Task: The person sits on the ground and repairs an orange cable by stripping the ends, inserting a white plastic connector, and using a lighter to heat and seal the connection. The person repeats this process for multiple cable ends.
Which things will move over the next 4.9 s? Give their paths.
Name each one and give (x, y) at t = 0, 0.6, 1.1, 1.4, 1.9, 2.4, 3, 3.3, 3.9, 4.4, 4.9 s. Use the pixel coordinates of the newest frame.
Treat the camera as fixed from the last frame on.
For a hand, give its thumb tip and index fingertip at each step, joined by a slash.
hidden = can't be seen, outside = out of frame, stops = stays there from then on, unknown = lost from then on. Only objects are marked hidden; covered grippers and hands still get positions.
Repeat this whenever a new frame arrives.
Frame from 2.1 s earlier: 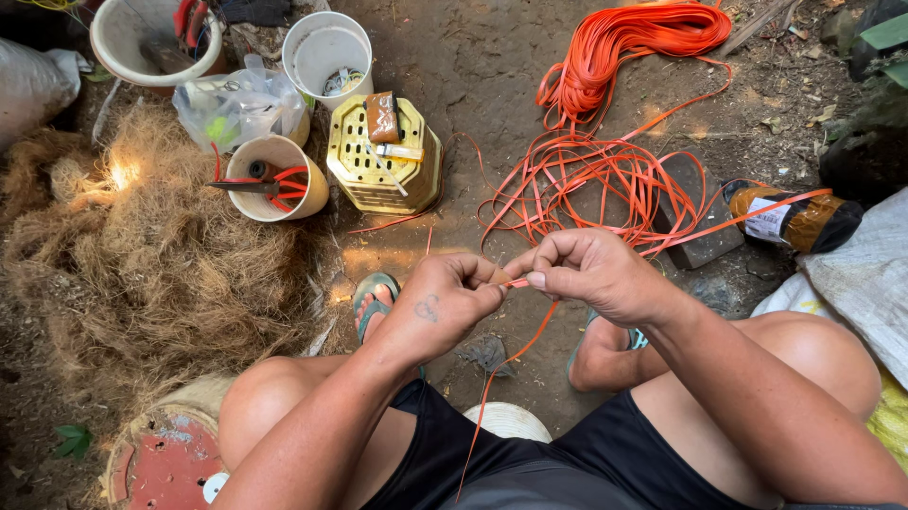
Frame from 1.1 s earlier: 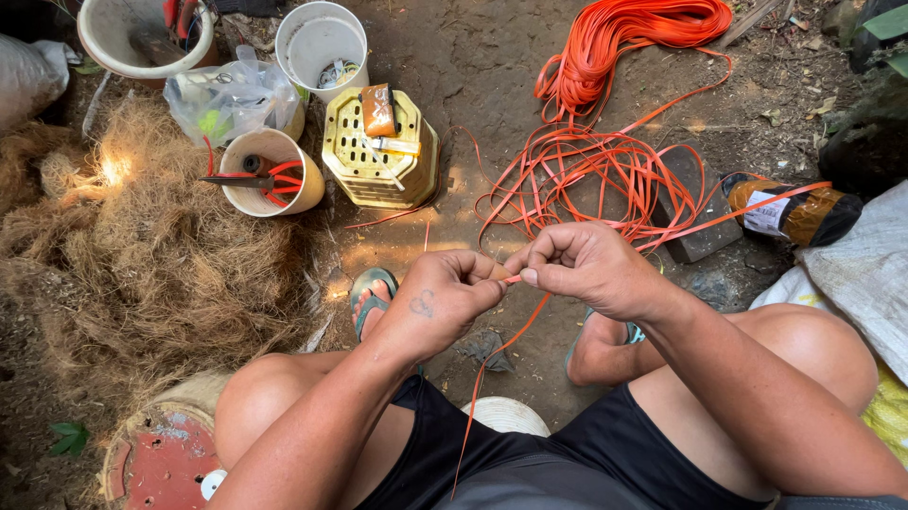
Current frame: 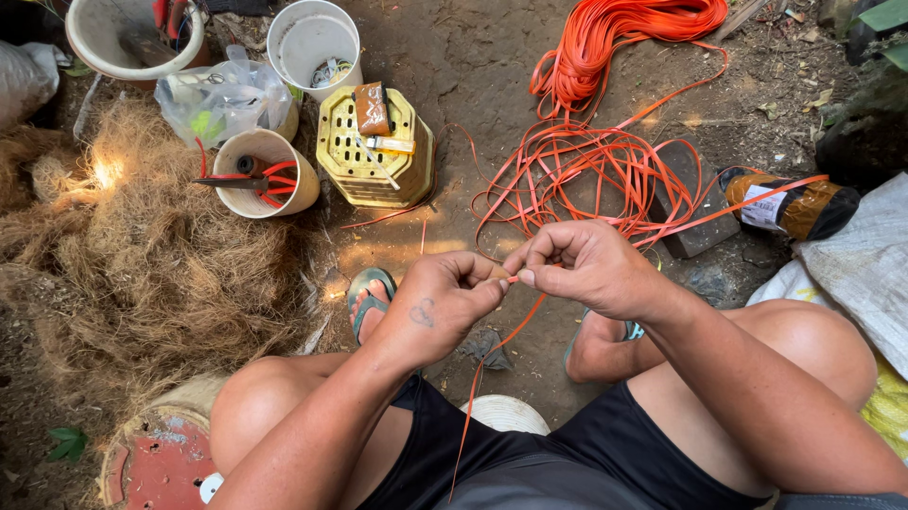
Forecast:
short orange cable strip: (524, 323) (558, 338) (555, 331) (553, 329) (542, 322) (544, 325) (540, 325) (539, 325) (532, 323) (536, 320) (542, 312)
left hand: (506, 284)/(507, 284) (503, 300)/(507, 287) (504, 303)/(511, 288) (505, 306)/(515, 289) (507, 305)/(517, 289) (507, 304)/(516, 289) (508, 306)/(510, 294) (508, 300)/(505, 294) (504, 296)/(500, 293) (504, 288)/(499, 282) (500, 281)/(497, 280)
right hand: (529, 274)/(531, 277) (546, 295)/(542, 288) (545, 296)/(539, 288) (545, 298)/(531, 288) (543, 302)/(539, 296) (542, 298)/(536, 297) (540, 301)/(535, 297) (537, 297)/(533, 296) (536, 295)/(531, 292) (529, 284)/(527, 282) (528, 271)/(521, 270)

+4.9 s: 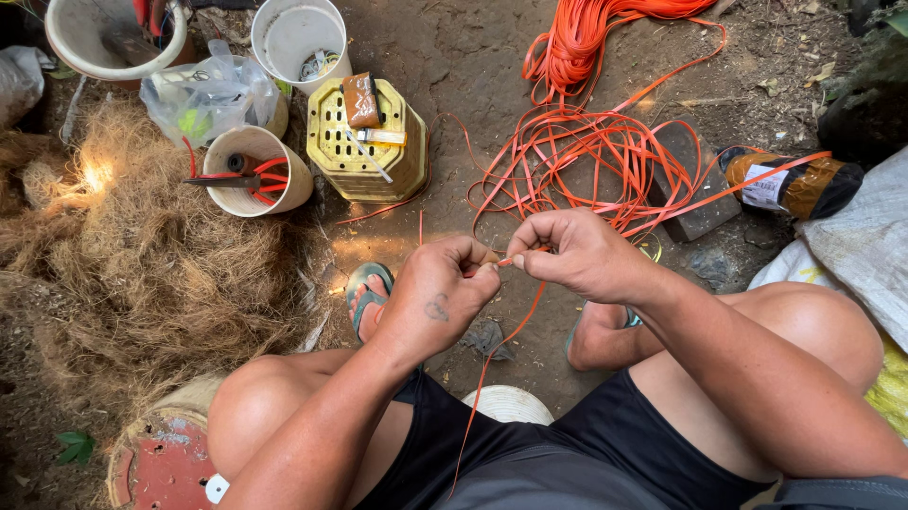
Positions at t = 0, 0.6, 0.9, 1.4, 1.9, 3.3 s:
short orange cable strip: (535, 303) (534, 305) (534, 304) (535, 307) (548, 291) (547, 288)
left hand: (491, 273)/(487, 272) (492, 271)/(485, 280) (493, 271)/(484, 280) (492, 272)/(481, 280) (475, 257)/(468, 266) (499, 256)/(497, 256)
right hand: (519, 262)/(512, 261) (516, 264)/(515, 264) (515, 265)/(513, 267) (515, 266)/(515, 266) (530, 248)/(530, 249) (529, 248)/(526, 246)

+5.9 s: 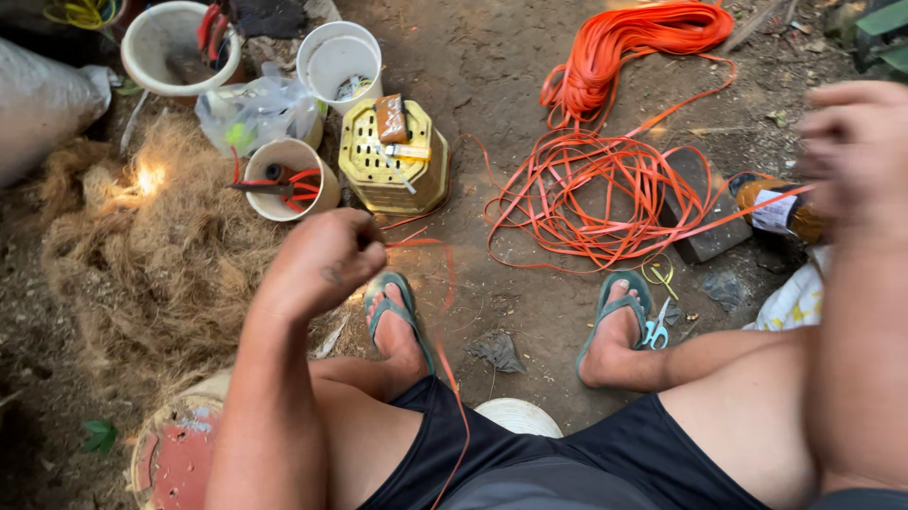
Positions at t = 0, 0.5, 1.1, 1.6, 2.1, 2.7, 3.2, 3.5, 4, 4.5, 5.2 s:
short orange cable strip: (450, 290) (515, 305) (564, 294) (566, 300) (527, 258) (505, 249) (520, 266) (536, 296) (548, 299) (552, 306) (445, 260)
left hand: (373, 252)/(375, 246) (446, 271)/(442, 270) (470, 282)/(467, 285) (478, 286)/(475, 288) (460, 230)/(461, 236) (452, 225)/(450, 233) (469, 260)/(465, 266) (478, 263)/(469, 271) (473, 253)/(468, 255) (478, 264)/(480, 272) (382, 275)/(379, 282)

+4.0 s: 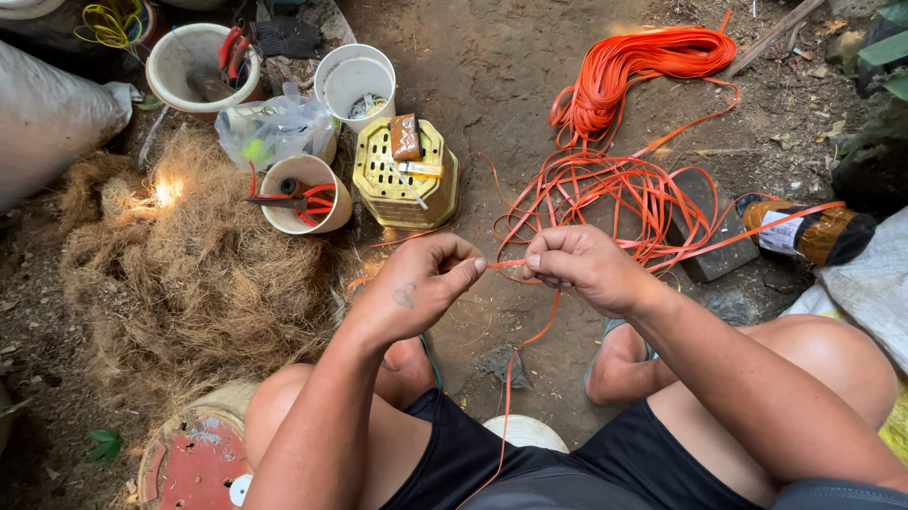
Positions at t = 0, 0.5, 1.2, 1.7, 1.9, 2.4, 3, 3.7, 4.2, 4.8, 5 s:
short orange cable strip: (553, 312) (557, 319) (454, 272) (394, 271) (393, 265) (396, 263) (381, 289) (587, 330) (581, 334) (574, 324) (572, 325)
orange lighter: (420, 167) (420, 167) (420, 167) (420, 167) (409, 165) (415, 168) (406, 166) (575, 211) (759, 131) (790, 157) (773, 165)
translucent white glue stick: (413, 191) (413, 191) (413, 191) (413, 191) (413, 191) (417, 199) (410, 193) (519, 206) (520, 217) (508, 211) (508, 212)
left hand: (482, 265)/(476, 267) (486, 276)/(487, 284) (393, 285)/(390, 292) (347, 298)/(343, 296) (345, 295)/(333, 296) (344, 290)/(332, 294) (358, 271)/(351, 278) (544, 265)/(540, 262) (543, 267)/(532, 273) (534, 261)/(523, 267) (535, 261)/(524, 267)
right hand: (539, 261)/(535, 270) (531, 262)/(528, 271) (558, 177)/(556, 172) (419, 177)/(418, 160) (424, 170)/(419, 163) (417, 177)/(419, 159) (397, 187)/(405, 182) (542, 249)/(541, 240) (745, 124)/(742, 107) (769, 154)/(777, 134) (737, 167)/(751, 162)

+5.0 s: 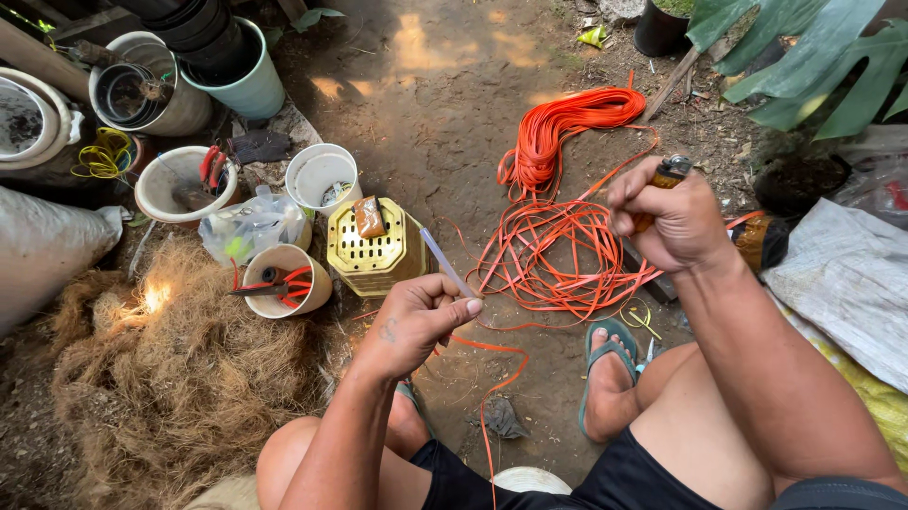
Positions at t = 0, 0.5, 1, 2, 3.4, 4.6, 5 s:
short orange cable strip: (522, 356) (520, 347) (535, 341) (498, 350) (494, 334) (502, 328) (498, 326)
orange lighter: (657, 191) (615, 223) (559, 274) (527, 253) (530, 245) (490, 265) (493, 271)
translucent white glue stick: (447, 265) (469, 273) (483, 285) (425, 250) (404, 242) (408, 247) (413, 253)
left hand: (478, 304)/(472, 311) (490, 315)/(490, 312) (500, 316)/(508, 312) (451, 265)/(458, 267) (429, 250)/(436, 255) (433, 249)/(432, 245) (429, 249)/(436, 260)
right hand: (630, 197)/(637, 191) (611, 232)/(549, 174) (552, 300)/(480, 247) (520, 249)/(511, 245) (522, 244)/(511, 240) (491, 245)/(483, 250) (496, 236)/(481, 272)

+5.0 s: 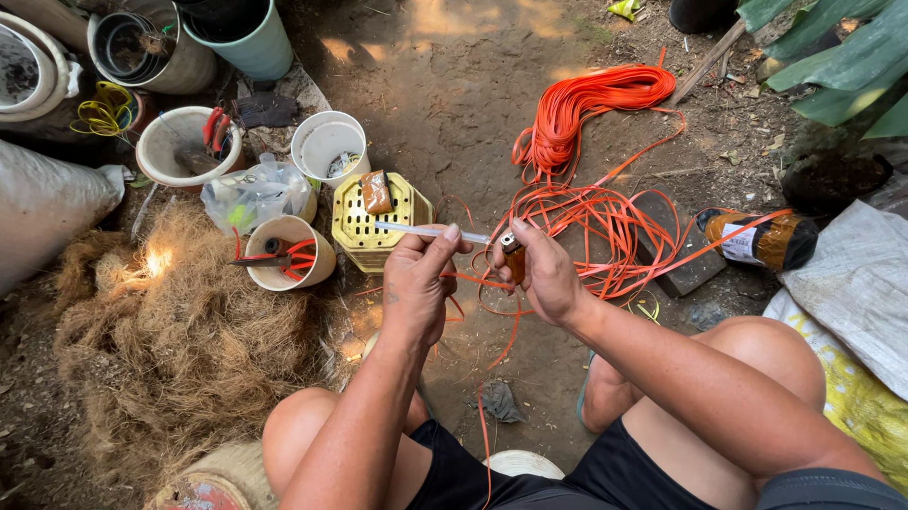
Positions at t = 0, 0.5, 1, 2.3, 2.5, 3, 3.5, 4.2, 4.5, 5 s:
short orange cable strip: (516, 315) (520, 313) (518, 313) (518, 315) (518, 316) (516, 313) (509, 312) (518, 331) (512, 322) (551, 307)
orange lighter: (514, 256) (514, 255) (512, 258) (509, 260) (508, 261) (512, 255) (537, 255) (522, 271) (540, 239) (586, 226)
translucent white glue stick: (431, 232) (437, 236) (440, 237) (440, 237) (440, 235) (441, 237) (472, 252) (477, 261) (507, 221) (569, 222)
left hand: (450, 230)/(456, 241) (455, 230)/(458, 247) (460, 233)/(462, 248) (462, 233)/(465, 244) (462, 233)/(465, 243) (464, 235)/(465, 244) (502, 268)/(497, 273) (505, 282)/(502, 293) (488, 296)/(481, 290) (480, 306)/(489, 296)
right hand: (520, 221)/(501, 258) (523, 226)/(504, 259) (518, 232)/(502, 261) (516, 231)/(501, 263) (514, 233)/(501, 265) (524, 224)/(502, 255) (517, 281)/(517, 271) (509, 304)/(506, 277) (520, 265)/(508, 245) (554, 246)/(546, 233)

